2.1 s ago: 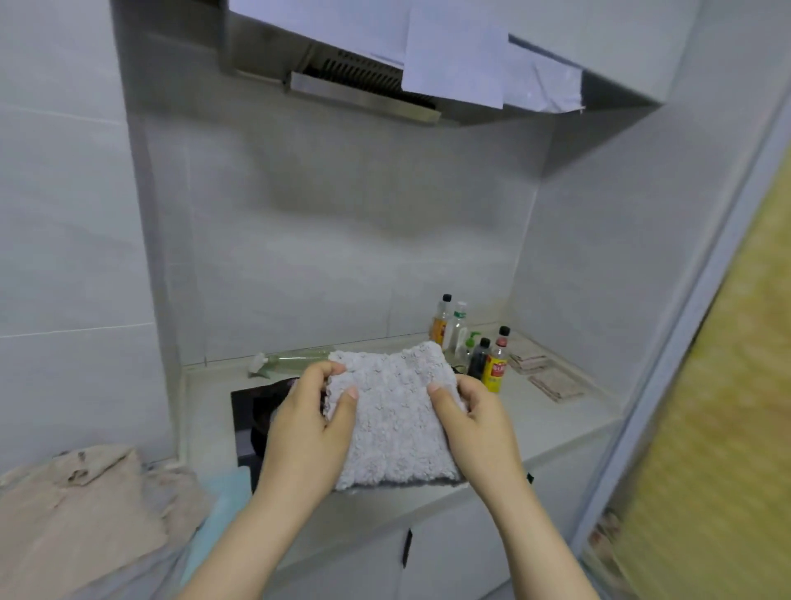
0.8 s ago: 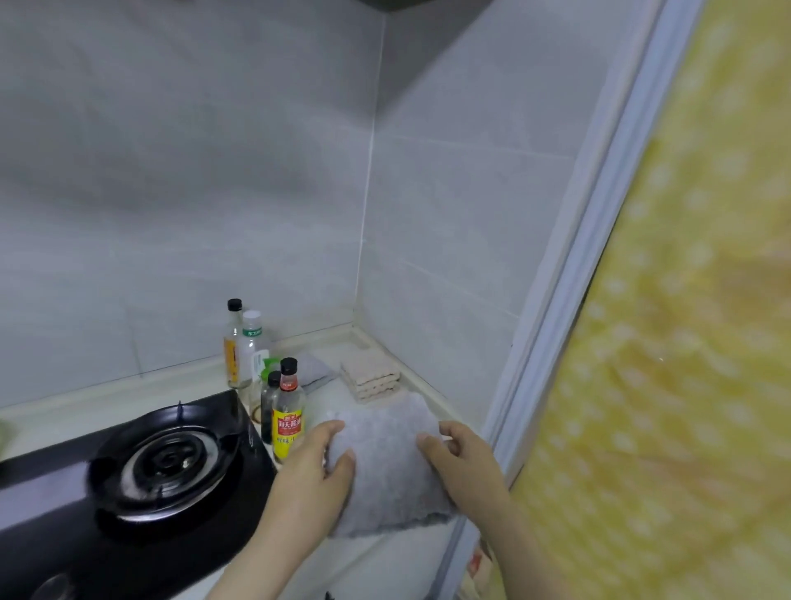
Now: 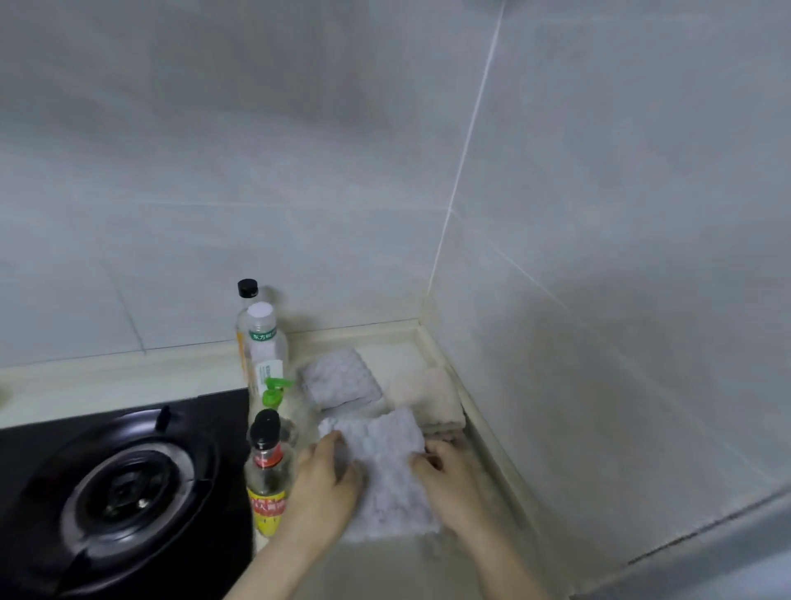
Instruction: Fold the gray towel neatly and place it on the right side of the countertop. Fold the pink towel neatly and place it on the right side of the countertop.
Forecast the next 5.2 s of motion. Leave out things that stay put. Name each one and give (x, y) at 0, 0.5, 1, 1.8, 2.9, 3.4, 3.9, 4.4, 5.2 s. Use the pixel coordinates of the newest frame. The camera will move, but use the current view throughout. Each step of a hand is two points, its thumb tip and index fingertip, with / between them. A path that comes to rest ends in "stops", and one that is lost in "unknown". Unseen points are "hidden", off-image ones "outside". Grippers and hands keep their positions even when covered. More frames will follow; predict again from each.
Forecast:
gray textured towel: (381, 476) (364, 439) (375, 439) hidden hidden hidden hidden hidden hidden
left hand: (352, 464)/(337, 426) (338, 437)/(327, 417) (355, 404)/(345, 380) unknown
right hand: (411, 455)/(412, 462) (388, 434)/(394, 424) (385, 409)/(379, 395) unknown

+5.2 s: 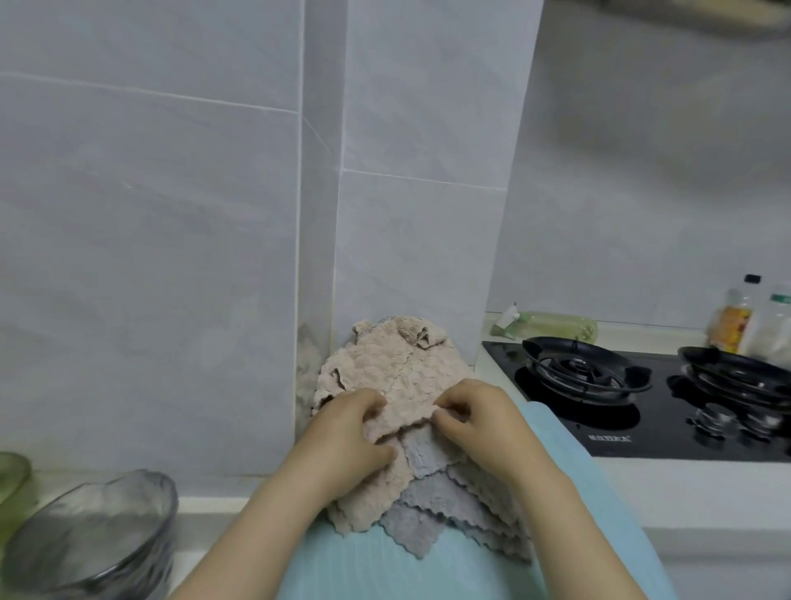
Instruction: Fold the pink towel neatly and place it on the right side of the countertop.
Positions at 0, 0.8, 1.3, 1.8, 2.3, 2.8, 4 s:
pink textured towel: (402, 375) (434, 391) (449, 374) (450, 394) (418, 418) (413, 433) (436, 424)
left hand: (394, 444)/(387, 393) (449, 426)/(407, 369) (405, 347)/(425, 349) (391, 307)/(393, 305) (393, 351)/(388, 314) (379, 301)/(361, 353) (412, 342)/(426, 368)
right hand: (437, 411)/(432, 415) (461, 324)/(457, 336) (496, 299)/(492, 316) (530, 285)/(507, 258) (503, 329)/(466, 307) (465, 328)/(482, 342) (440, 336)/(451, 341)

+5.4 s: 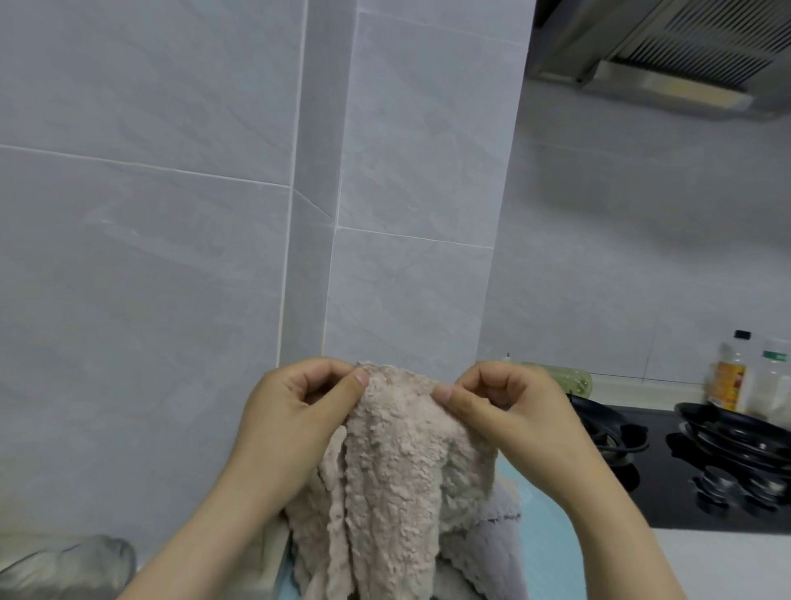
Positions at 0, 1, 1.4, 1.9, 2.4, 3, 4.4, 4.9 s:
pink textured towel: (398, 476) (393, 480) (412, 496) (425, 503) (455, 485) (465, 455) (387, 481) (387, 474)
left hand: (367, 371)/(375, 388) (373, 370)/(387, 371) (409, 396)/(401, 383) (445, 429)/(425, 432) (425, 471)/(382, 495) (365, 412)/(361, 405) (386, 409)/(384, 402) (377, 392)/(375, 395)
right hand: (433, 389)/(453, 412) (420, 395)/(444, 384) (423, 380)/(428, 395) (453, 354)/(458, 371) (552, 329)/(546, 342) (600, 345)/(590, 357) (418, 415)/(405, 388) (401, 408)/(423, 414)

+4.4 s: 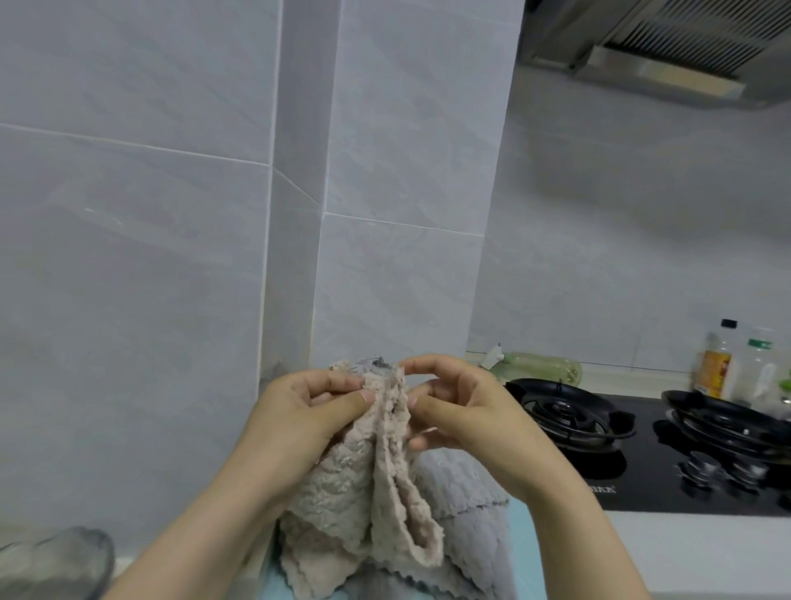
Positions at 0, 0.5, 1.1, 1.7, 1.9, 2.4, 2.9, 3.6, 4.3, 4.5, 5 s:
pink textured towel: (373, 468) (372, 461) (392, 478) (390, 446) (393, 429) (396, 386) (540, 319) outside outside outside outside
left hand: (372, 396)/(370, 389) (363, 379)/(361, 382) (403, 412)/(369, 387) (367, 381)/(380, 351) (371, 371)/(382, 332) (362, 376)/(353, 312) (506, 305)/(496, 255) outside outside outside outside
right hand: (405, 402)/(392, 374) (387, 395)/(410, 400) (387, 390)/(409, 395) (420, 366)/(434, 381) (435, 351)/(452, 349) (440, 341)/(457, 395) (594, 278)/(600, 333) outside outside outside outside

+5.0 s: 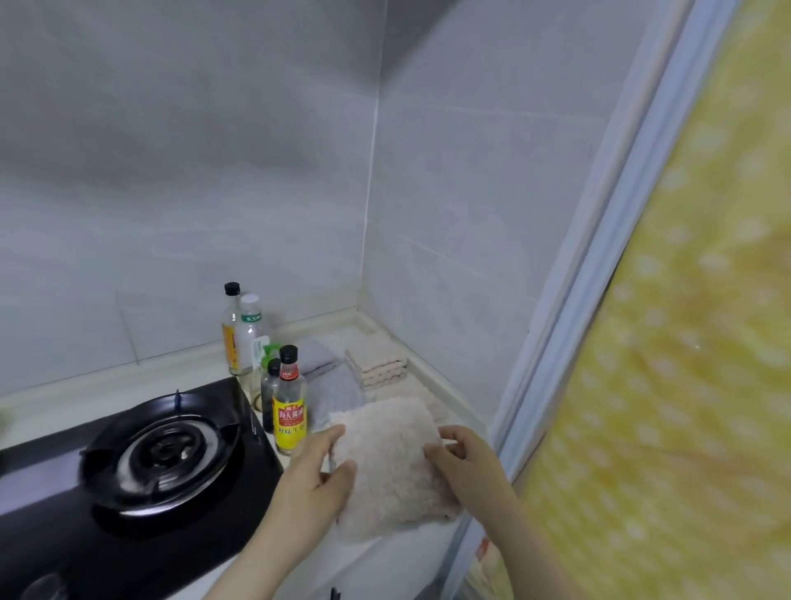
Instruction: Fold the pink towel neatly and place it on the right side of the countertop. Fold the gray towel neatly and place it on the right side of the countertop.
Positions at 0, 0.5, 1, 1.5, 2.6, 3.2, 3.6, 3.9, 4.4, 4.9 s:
pink textured towel: (389, 468) (377, 425) (379, 446) (379, 446) hidden hidden hidden hidden hidden hidden
left hand: (349, 460)/(344, 423) (355, 418)/(344, 401) (356, 427)/(344, 415) (376, 364)/(366, 351) outside unknown
right hand: (427, 441)/(426, 431) (404, 405)/(403, 404) (401, 407)/(400, 403) (410, 375)/(401, 372) outside unknown

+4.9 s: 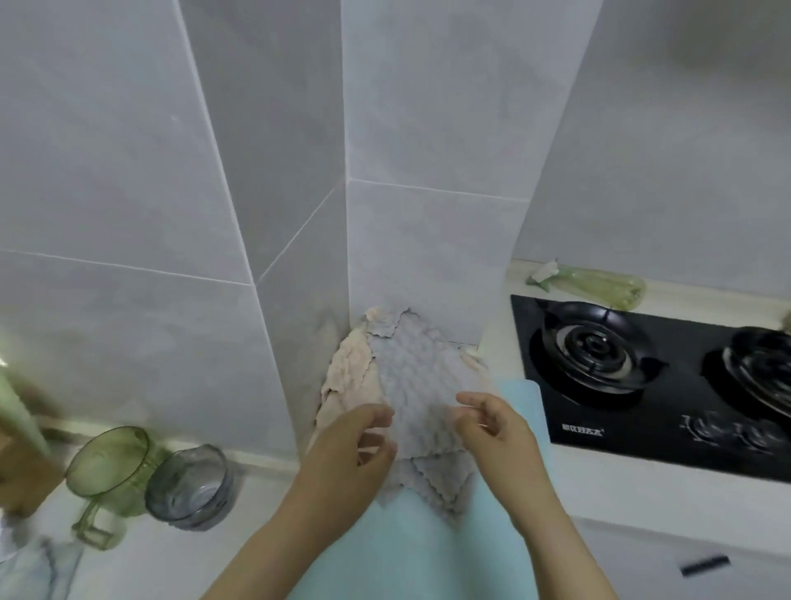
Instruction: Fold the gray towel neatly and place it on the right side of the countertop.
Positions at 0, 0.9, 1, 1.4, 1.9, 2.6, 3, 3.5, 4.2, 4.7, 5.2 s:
gray textured towel: (420, 384) (421, 382) (420, 391) (430, 417) (440, 399) (444, 400) (409, 419) (414, 431) (420, 433) (410, 427) (407, 427)
left hand: (389, 435)/(398, 410) (410, 448)/(414, 449) (406, 458)/(409, 462) (427, 465)/(433, 472) (412, 399)/(410, 413) (368, 395)/(368, 363) (368, 374)/(376, 390) (402, 399)/(407, 406) (409, 410)/(421, 421) (394, 396)/(403, 409) (376, 391)/(379, 401)
right hand: (459, 419)/(452, 398) (459, 469)/(463, 450) (462, 491)/(465, 472) (447, 494)/(460, 474) (486, 407)/(479, 418) (534, 399)/(541, 398) (462, 426)/(451, 404) (436, 420)/(437, 433) (424, 420)/(430, 433) (427, 425)/(436, 435) (432, 438)/(444, 392)

